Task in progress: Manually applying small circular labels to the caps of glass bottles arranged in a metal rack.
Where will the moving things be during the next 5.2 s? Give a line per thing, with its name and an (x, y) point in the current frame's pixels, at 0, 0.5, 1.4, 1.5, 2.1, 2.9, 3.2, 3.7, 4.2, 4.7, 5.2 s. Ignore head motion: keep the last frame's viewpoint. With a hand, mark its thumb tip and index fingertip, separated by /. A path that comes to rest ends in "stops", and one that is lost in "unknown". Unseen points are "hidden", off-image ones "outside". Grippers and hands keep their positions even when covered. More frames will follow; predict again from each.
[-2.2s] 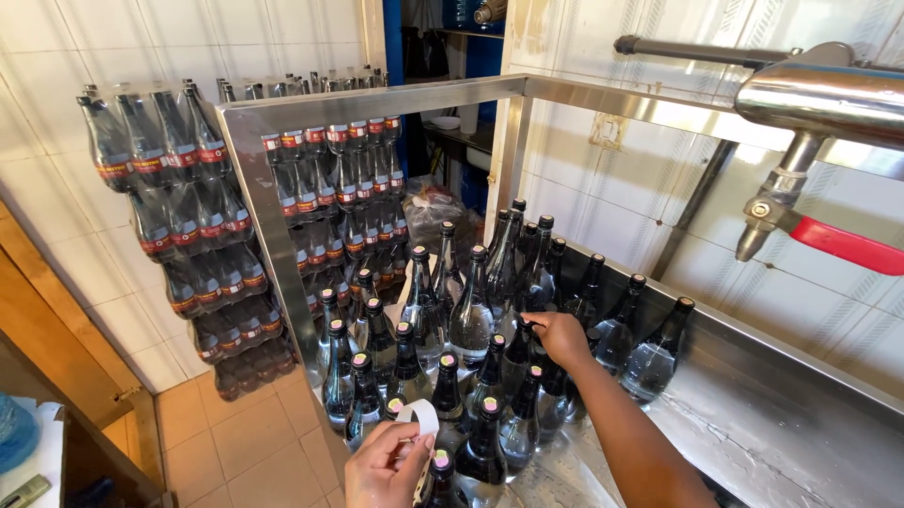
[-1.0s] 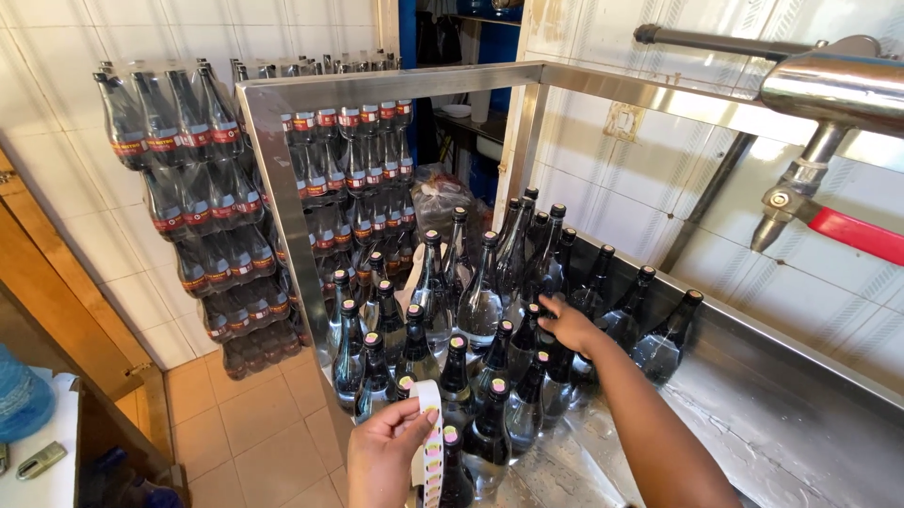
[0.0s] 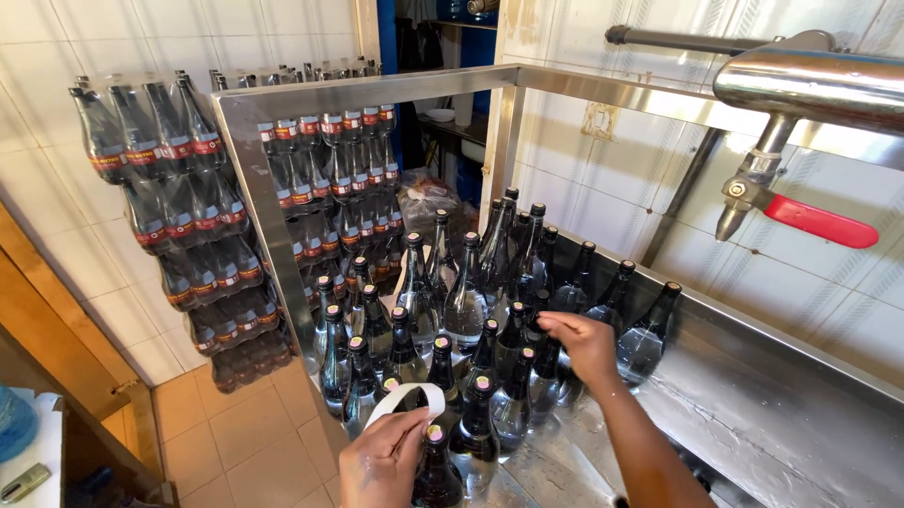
white strip of round stickers: (414, 399) (420, 402) (449, 436) (450, 430) (449, 413) (388, 415) (386, 413) (402, 419) (430, 433) (412, 414) (405, 410)
left hand: (425, 424)/(428, 408) (429, 425)/(431, 410) (466, 448)/(461, 425) (462, 442)/(470, 427) (442, 431)/(464, 415) (395, 408)/(387, 396) (392, 403)/(381, 396) (411, 411)/(403, 412) (434, 433)/(436, 433) (421, 433)/(416, 425) (414, 425)/(411, 421)
right hand: (547, 321)/(542, 311) (554, 349)/(552, 330) (453, 426)/(454, 413) (466, 432)/(458, 421) (467, 413)/(458, 415) (561, 309)/(541, 289) (577, 327)/(537, 294) (520, 282)/(518, 269) (434, 442)/(420, 416) (546, 320)/(540, 322) (576, 327)/(575, 305)

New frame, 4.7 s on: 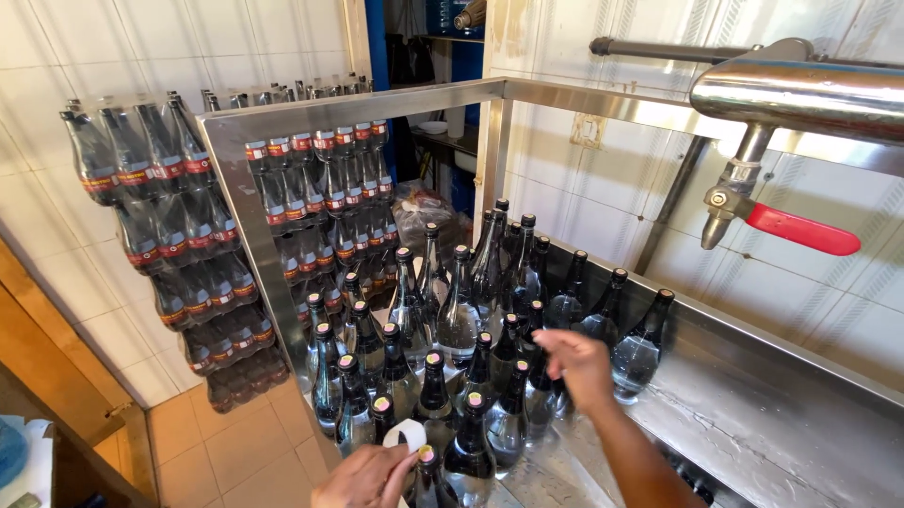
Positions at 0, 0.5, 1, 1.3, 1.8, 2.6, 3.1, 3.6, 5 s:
white strip of round stickers: (408, 439) (400, 435) (393, 437) (384, 454) (371, 502) outside (371, 498) (394, 482) (409, 494)
left hand: (418, 458)/(413, 450) (410, 451)/(407, 446) (403, 454)/(400, 451) (394, 455)/(386, 457) (358, 447)/(363, 463) (214, 445)/(228, 458) outside/(357, 439) outside/(391, 461) outside/(405, 443)
right hand: (542, 336)/(537, 337) (574, 340)/(573, 318) (573, 341)/(570, 322) (573, 339)/(573, 324) (567, 335)/(581, 311) outside outside outside/(394, 484) (405, 499)/(404, 489)

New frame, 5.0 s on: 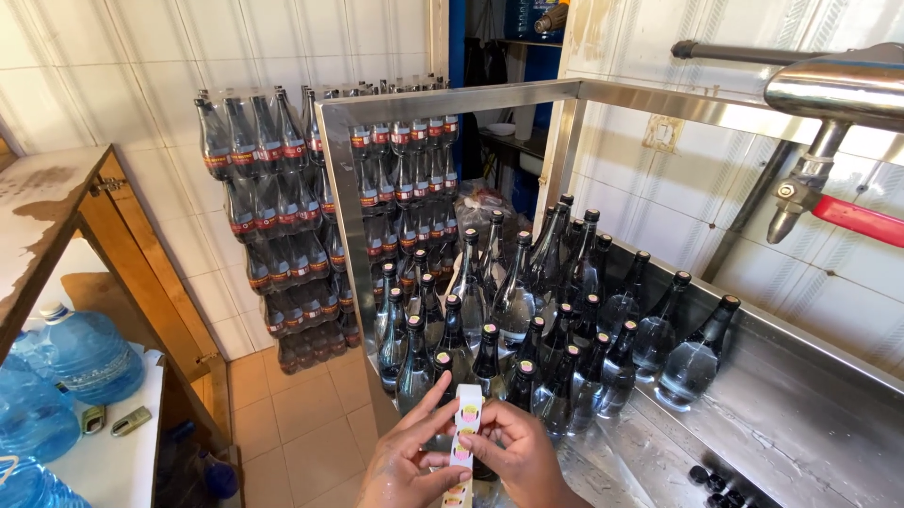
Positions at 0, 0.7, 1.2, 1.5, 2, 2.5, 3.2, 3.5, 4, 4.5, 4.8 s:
white strip of round stickers: (465, 435) (474, 436) (537, 415) (543, 414) (493, 408) (508, 427) (477, 430) (505, 420) (477, 438) (403, 428) (193, 332)
left hand: (471, 461)/(464, 391) (473, 487)/(471, 430) (474, 502)/(480, 443) outside/(503, 460) (496, 473)/(495, 429) (498, 490)/(493, 413) (479, 458)/(470, 409) (495, 474)/(498, 414) (483, 449)/(482, 428) (393, 402)/(389, 368) (137, 294)/(135, 297)
right hand: (461, 438)/(460, 432) (478, 418)/(480, 418) (587, 368)/(589, 365) (599, 369)/(603, 372) (500, 449)/(514, 380) (499, 437)/(527, 369) (484, 455)/(509, 383) (501, 434)/(531, 380) (469, 478)/(512, 381) (470, 472)/(515, 374) (438, 467)/(454, 382)

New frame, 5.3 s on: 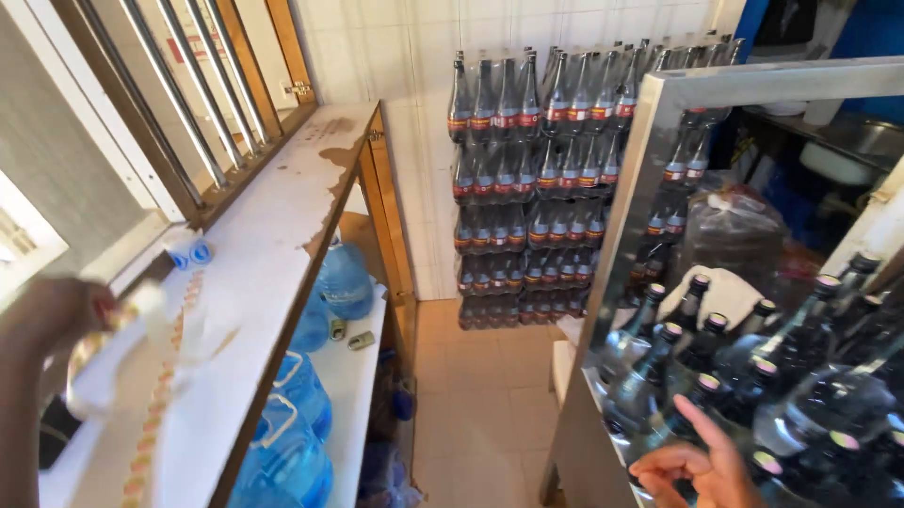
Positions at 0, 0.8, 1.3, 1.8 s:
left hand: (113, 329)/(115, 313) (429, 213)/(432, 210) unknown
right hand: (641, 473)/(684, 397) (443, 209)/(448, 180) (495, 153)/(505, 140) (586, 187)/(606, 178)

